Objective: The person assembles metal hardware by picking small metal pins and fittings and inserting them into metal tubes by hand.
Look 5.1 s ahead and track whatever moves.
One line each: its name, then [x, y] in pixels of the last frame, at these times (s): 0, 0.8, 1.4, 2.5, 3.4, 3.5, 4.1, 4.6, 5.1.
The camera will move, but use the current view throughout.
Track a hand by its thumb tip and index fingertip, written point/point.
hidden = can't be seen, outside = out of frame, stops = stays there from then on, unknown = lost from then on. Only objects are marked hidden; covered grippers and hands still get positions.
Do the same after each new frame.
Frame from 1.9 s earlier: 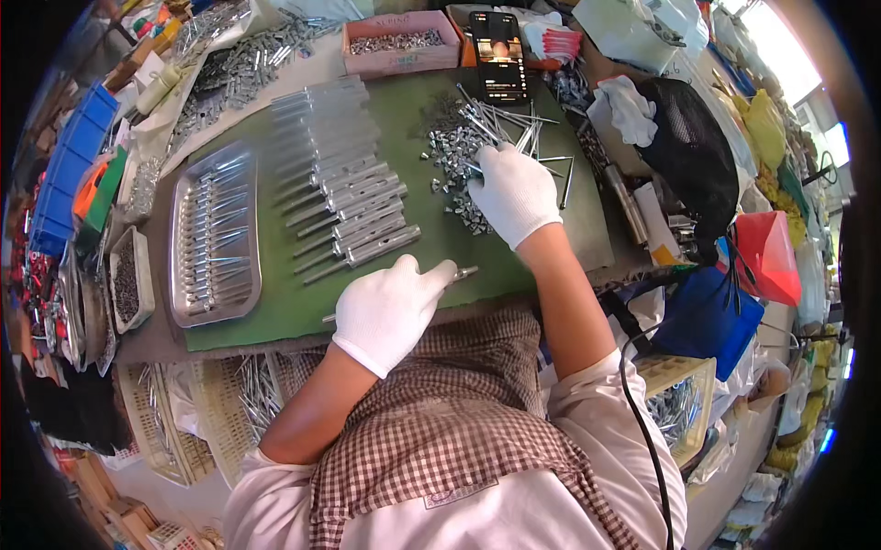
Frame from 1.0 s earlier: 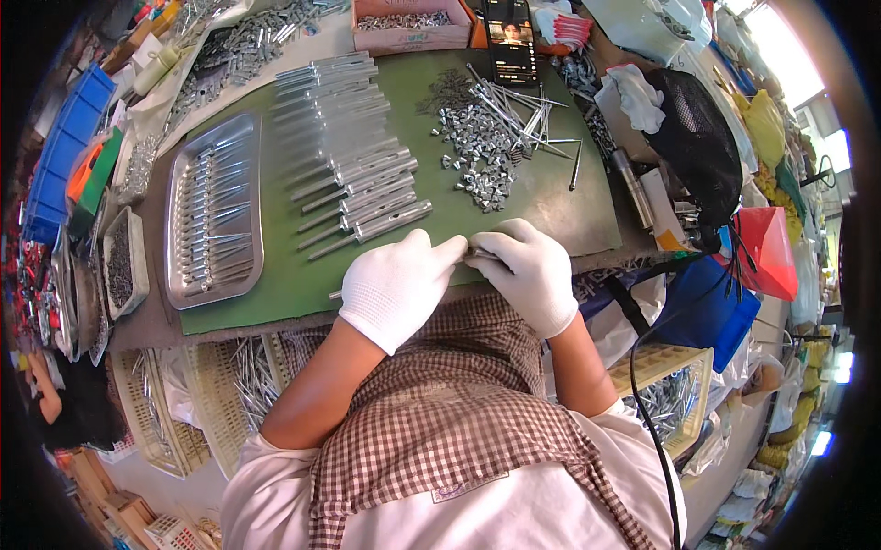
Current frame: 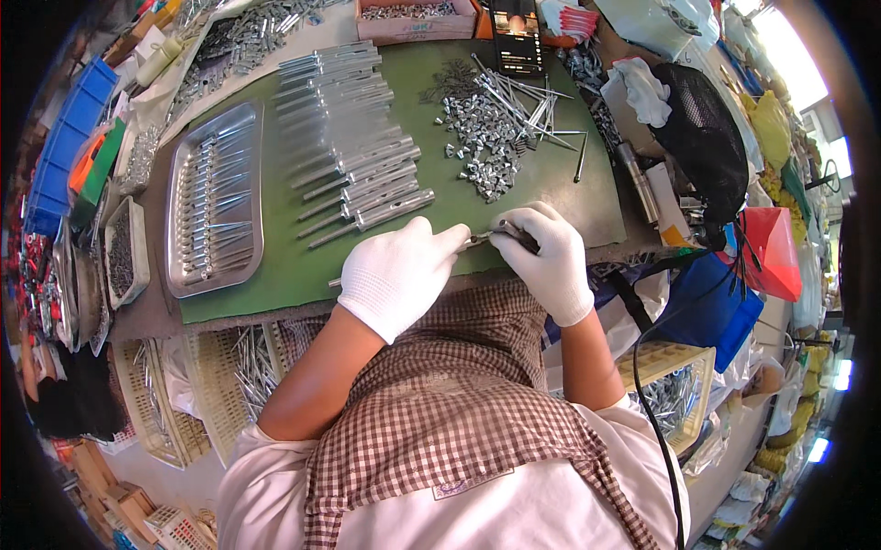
metal tube with rod: [376, 217] [376, 217] [376, 217] [376, 217] [364, 218] [363, 217] [393, 242] [401, 249] [411, 253]
small dark metal hand tool: [518, 235] [500, 236] [503, 239] [432, 177] [501, 208] [493, 216] [486, 227] [491, 231] [503, 225]
left hand: [450, 256]/[456, 239] [452, 261]/[465, 237] [446, 265]/[450, 250] [380, 230]/[381, 173] [388, 222]/[387, 204] [382, 221]/[385, 202] [427, 258]/[431, 223] [429, 258]/[440, 224] [432, 260]/[447, 232]
right hand: [499, 237]/[503, 224] [479, 236]/[491, 231] [517, 203]/[489, 253] [423, 183]/[430, 146] [484, 209]/[471, 189] [480, 218]/[467, 203] [468, 231]/[458, 224] [470, 238]/[469, 235] [474, 235]/[480, 224]

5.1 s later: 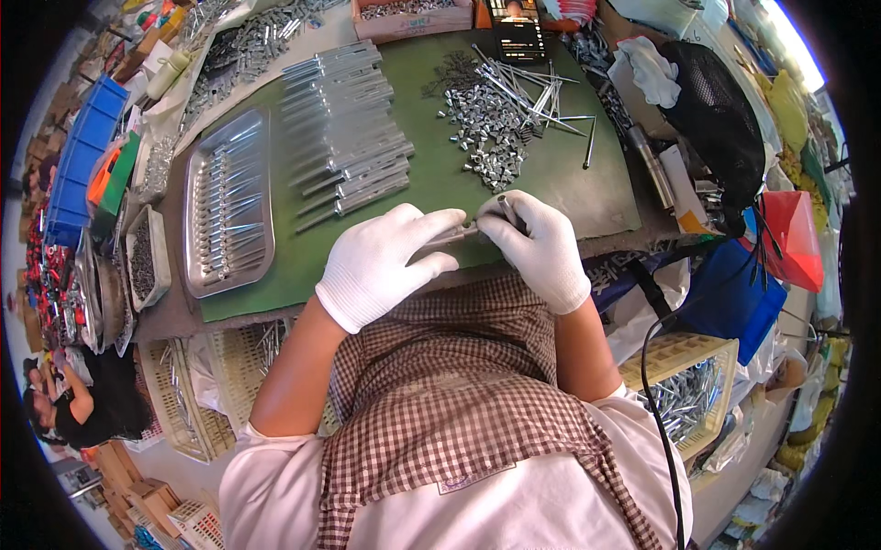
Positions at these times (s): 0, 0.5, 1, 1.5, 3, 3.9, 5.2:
small dark metal hand tool: [511, 214] [505, 225] [504, 225] [503, 220] [511, 107] [538, 213] [516, 230]
left hand: [439, 252]/[453, 223] [445, 258]/[446, 230] [448, 255]/[450, 224] [446, 247]/[443, 226] [449, 253]/[455, 237] [455, 251]/[457, 237] [457, 249]/[461, 232]
right hand: [481, 225]/[488, 214] [475, 237]/[486, 224] [473, 231]/[485, 221] [478, 230]/[487, 216] [503, 115]/[515, 110] [520, 208]/[525, 200] [495, 234]/[498, 218]

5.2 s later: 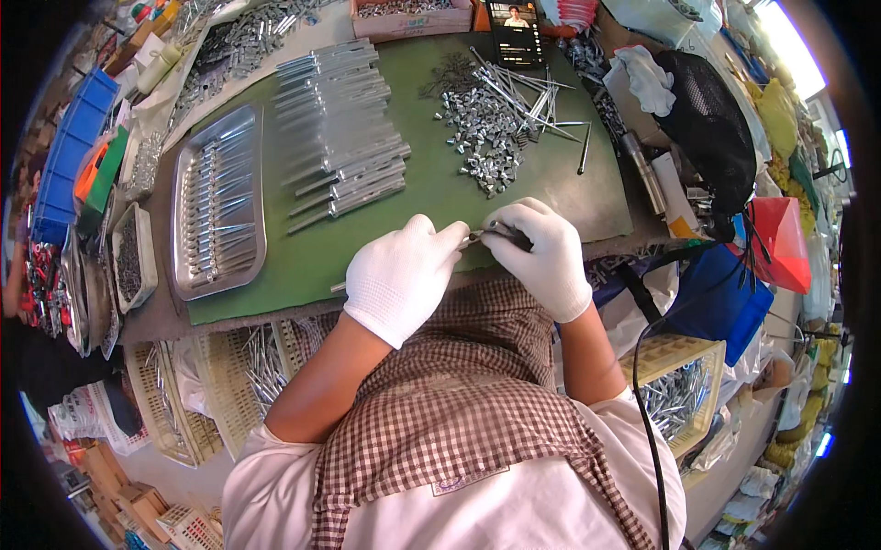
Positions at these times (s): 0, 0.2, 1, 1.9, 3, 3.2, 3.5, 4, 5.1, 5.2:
metal tube with rod: [410, 261] [410, 263] [410, 271] [332, 307] hidden hidden hidden hidden hidden hidden
metal tube with rod: [351, 203] [351, 203] [351, 203] [351, 203] [358, 209] [390, 232] [397, 242] [401, 241] [399, 257] [400, 256]
small dark metal hand tool: [511, 235] [499, 242] [513, 211] [495, 226] [477, 209] [489, 205] [489, 212] [492, 213] [512, 134] [509, 193]
left hand: [451, 254]/[455, 236] [450, 258]/[454, 238] [451, 261]/[464, 236] [358, 298]/[349, 277] [388, 227]/[390, 196] [427, 244]/[430, 206] [423, 246]/[440, 213] [428, 242]/[441, 216] [431, 251]/[439, 236] [432, 250]/[440, 235]
right hand: [490, 239]/[492, 223] [484, 242]/[485, 230] [534, 168]/[502, 215] [492, 193]/[478, 196] [464, 212]/[448, 200] [469, 211]/[454, 206] [469, 221]/[469, 222] [471, 221]/[471, 217] [505, 145]/[509, 136] [494, 196]/[493, 179]

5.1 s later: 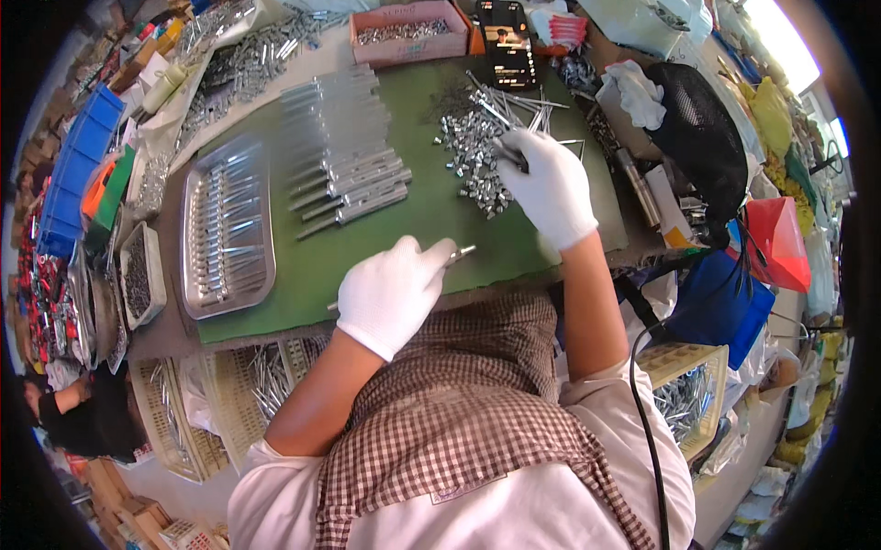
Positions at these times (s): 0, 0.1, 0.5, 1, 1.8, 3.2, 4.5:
small dark metal hand tool: [512, 155] [510, 213] [475, 265] [518, 237] [483, 264] [486, 240] [496, 254]
left hand: [436, 270]/[443, 256] [437, 269]/[444, 254] [435, 272]/[443, 254] [436, 270]/[442, 256] [440, 276]/[446, 256] [441, 278]/[453, 252] [457, 263]/[455, 236]
right hand: [505, 166]/[509, 158] [495, 216]/[494, 200] [470, 265]/[460, 248] [503, 230]/[501, 217] [469, 263]/[473, 252] [463, 246]/[474, 237] [485, 246]/[482, 237]

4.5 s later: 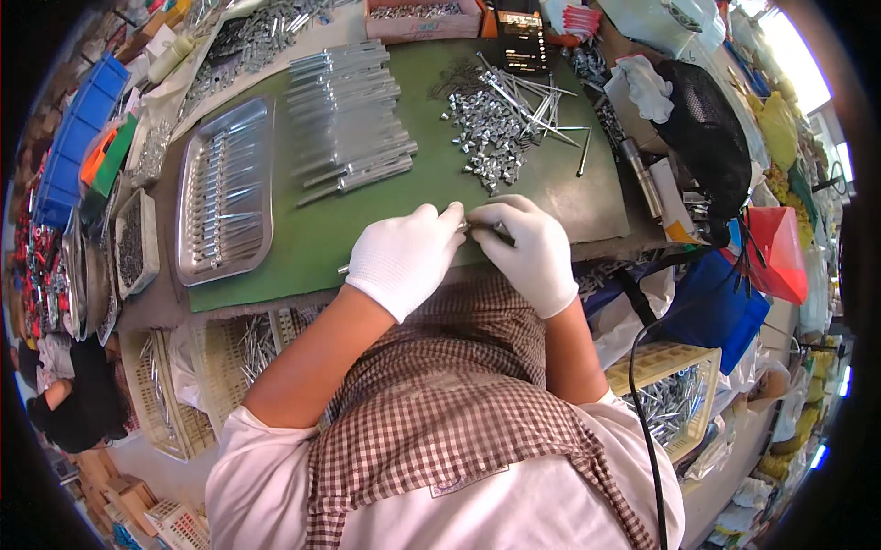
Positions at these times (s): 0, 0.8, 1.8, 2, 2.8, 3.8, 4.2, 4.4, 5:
metal tube with rod: [358, 181] [358, 181] [358, 181] [358, 181] [363, 182] [400, 228] [406, 229] [403, 235] [406, 244]
small dark metal hand tool: [497, 232] hidden [517, 200] [535, 187] [486, 210] [491, 203] [495, 206] [494, 206] [491, 136]
left hand: [457, 239]/[456, 212] [450, 242]/[461, 217] [450, 237]/[452, 221] [436, 244]/[434, 221] [392, 188]/[390, 169] [422, 231]/[438, 204] [428, 232]/[445, 207] [427, 233]/[441, 214] [436, 239]/[444, 226]
right hand: [486, 223]/[483, 214] [509, 183]/[497, 195] [538, 162]/[516, 207] [558, 156]/[521, 196] [491, 172]/[469, 146] [471, 212]/[471, 212] [473, 215]/[474, 211] [480, 206]/[482, 203] [491, 143]/[493, 133]

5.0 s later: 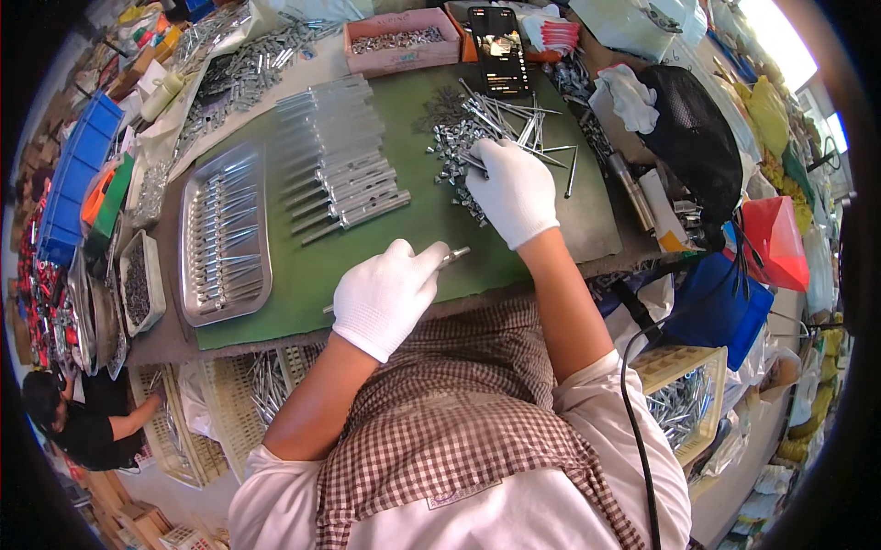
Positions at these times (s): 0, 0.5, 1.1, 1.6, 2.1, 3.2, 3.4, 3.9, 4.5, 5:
metal tube with rod: [399, 279] [400, 284] [405, 282] [408, 285] [404, 288] [399, 288] [396, 287] [261, 386] hidden hidden
small dark metal hand tool: [476, 164] [480, 265] [521, 220] [522, 231] [486, 264] [509, 230] [499, 247] [508, 238] hidden hidden
crumpled white cloth: [628, 98] [628, 98] [628, 98] [628, 98] [628, 98] [628, 98] [628, 98] [628, 98] [621, 75] [433, 203]
left hand: [429, 271]/[436, 258] [433, 275]/[442, 257] [434, 274]/[440, 262] [438, 276]/[443, 262] [439, 278]/[445, 260] [439, 278]/[448, 258] [443, 278]/[440, 262] [269, 389]/[259, 369] [349, 269]/[360, 242] [366, 237]/[374, 211]
right hand: [476, 171]/[478, 160] [465, 264]/[469, 254] [507, 221]/[516, 214] [506, 235]/[514, 226] [474, 265]/[477, 254] [526, 195]/[502, 245] [509, 214]/[486, 260] [514, 204]/[501, 234] [618, 83]/[623, 67] [435, 232]/[448, 203]

